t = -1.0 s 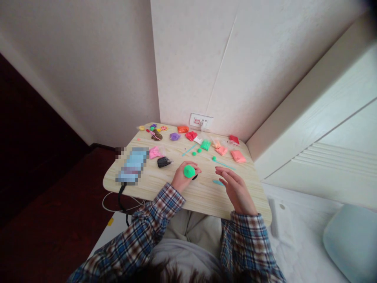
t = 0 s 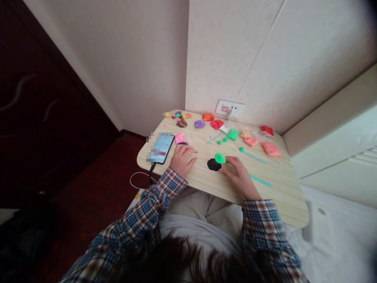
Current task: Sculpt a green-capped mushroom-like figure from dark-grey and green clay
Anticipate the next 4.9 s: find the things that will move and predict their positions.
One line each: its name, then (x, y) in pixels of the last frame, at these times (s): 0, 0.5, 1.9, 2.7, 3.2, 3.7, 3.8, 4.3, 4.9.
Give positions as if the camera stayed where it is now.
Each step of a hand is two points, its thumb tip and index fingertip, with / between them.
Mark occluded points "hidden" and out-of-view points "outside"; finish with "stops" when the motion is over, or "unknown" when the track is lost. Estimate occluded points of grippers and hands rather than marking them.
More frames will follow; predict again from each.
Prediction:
dark clay figure with green cap: (217, 162) (223, 155) (226, 161) stops
small green clay piece: (220, 142) (220, 142) (220, 142) (220, 142) (220, 142) (220, 142) (220, 142) (220, 137) (221, 129)
left hand: (197, 158)/(198, 154) (218, 154)/(218, 154) (225, 159)/(226, 161) (225, 157)/(226, 158) (225, 155)/(228, 155) (217, 146)/(221, 145) (217, 142)/(221, 141) (223, 139)/(224, 138) (226, 127)/(222, 128)
right hand: (221, 169)/(221, 161) (224, 159)/(222, 160) (234, 162)/(234, 159) (233, 160)/(232, 160) (233, 159)/(234, 156) (247, 159)/(246, 155) (249, 155)/(248, 152) (250, 143)/(245, 143) (257, 150)/(253, 148)

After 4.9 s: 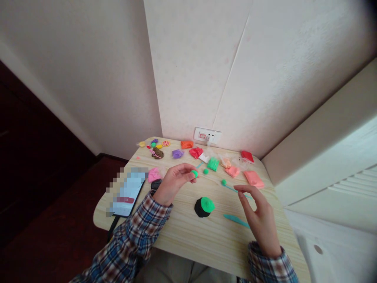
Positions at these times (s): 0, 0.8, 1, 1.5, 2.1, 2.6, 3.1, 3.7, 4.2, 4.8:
dark clay figure with green cap: (205, 206) (205, 206) (205, 206) (205, 207) (206, 182) stops
small green clay piece: (195, 174) (180, 206) (178, 212) (184, 219) (196, 214) (198, 214) (196, 207) stops
wide teal sculpting knife: (237, 221) (237, 221) (237, 221) (237, 221) (237, 221) (240, 217) (208, 208) (203, 202) (202, 197) (203, 207)
left hand: (198, 175)/(196, 172) (182, 210)/(181, 207) (180, 219)/(181, 218) (187, 225)/(187, 220) (198, 219)/(200, 215) (194, 228)/(200, 211) (186, 220)/(193, 206) (186, 214)/(193, 203) stops
right hand: (239, 194)/(235, 189) (235, 215)/(235, 204) (241, 215)/(241, 208) (205, 208)/(204, 199) (216, 188)/(216, 181) (241, 218)/(242, 219) (210, 209)/(211, 214) (205, 203)/(207, 209) (206, 200)/(207, 206) (202, 204)/(205, 210)

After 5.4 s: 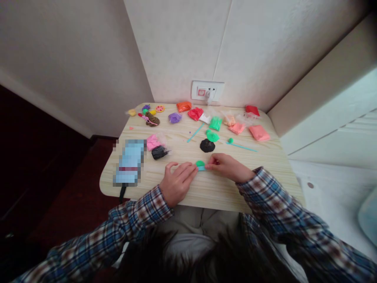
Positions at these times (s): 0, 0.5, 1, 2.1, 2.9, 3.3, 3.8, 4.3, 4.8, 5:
small green clay piece: (200, 165) (200, 165) (200, 165) (200, 165) (200, 165) (200, 165) (198, 168) (206, 163) (213, 155) (214, 154)
wide teal sculpting knife: (204, 168) (204, 165) (204, 163) (207, 169) (207, 168) (227, 166) (241, 159) stops
left hand: (190, 179)/(199, 171) (190, 176)/(197, 169) (189, 173)/(197, 166) (189, 174)/(197, 168) (187, 170)/(195, 165) (195, 165)/(197, 158) (200, 165)/(203, 162) (204, 157)/(204, 154) (213, 151)/(206, 153) (215, 150)/(209, 152)
right hand: (204, 167)/(209, 169) (205, 165)/(209, 167) (204, 162)/(209, 168) (202, 169)/(207, 167) (201, 164)/(207, 167) (228, 165)/(230, 169) (231, 169)/(227, 165) (211, 170)/(209, 166) (216, 153)/(217, 169) (215, 153)/(215, 168)

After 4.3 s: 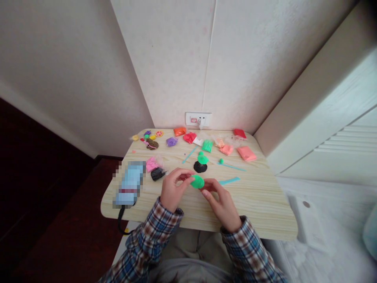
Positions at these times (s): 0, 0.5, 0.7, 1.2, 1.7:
small green clay piece: (197, 182) (203, 175) (203, 174) (199, 178) (199, 183)
left hand: (195, 178)/(195, 175) (201, 172)/(197, 174) (203, 171)/(200, 172) (203, 175)/(200, 175) (203, 178)/(200, 180)
right hand: (202, 189)/(201, 186) (205, 174)/(207, 188) (204, 173)/(206, 187) (202, 177)/(207, 190) (200, 180)/(207, 193)

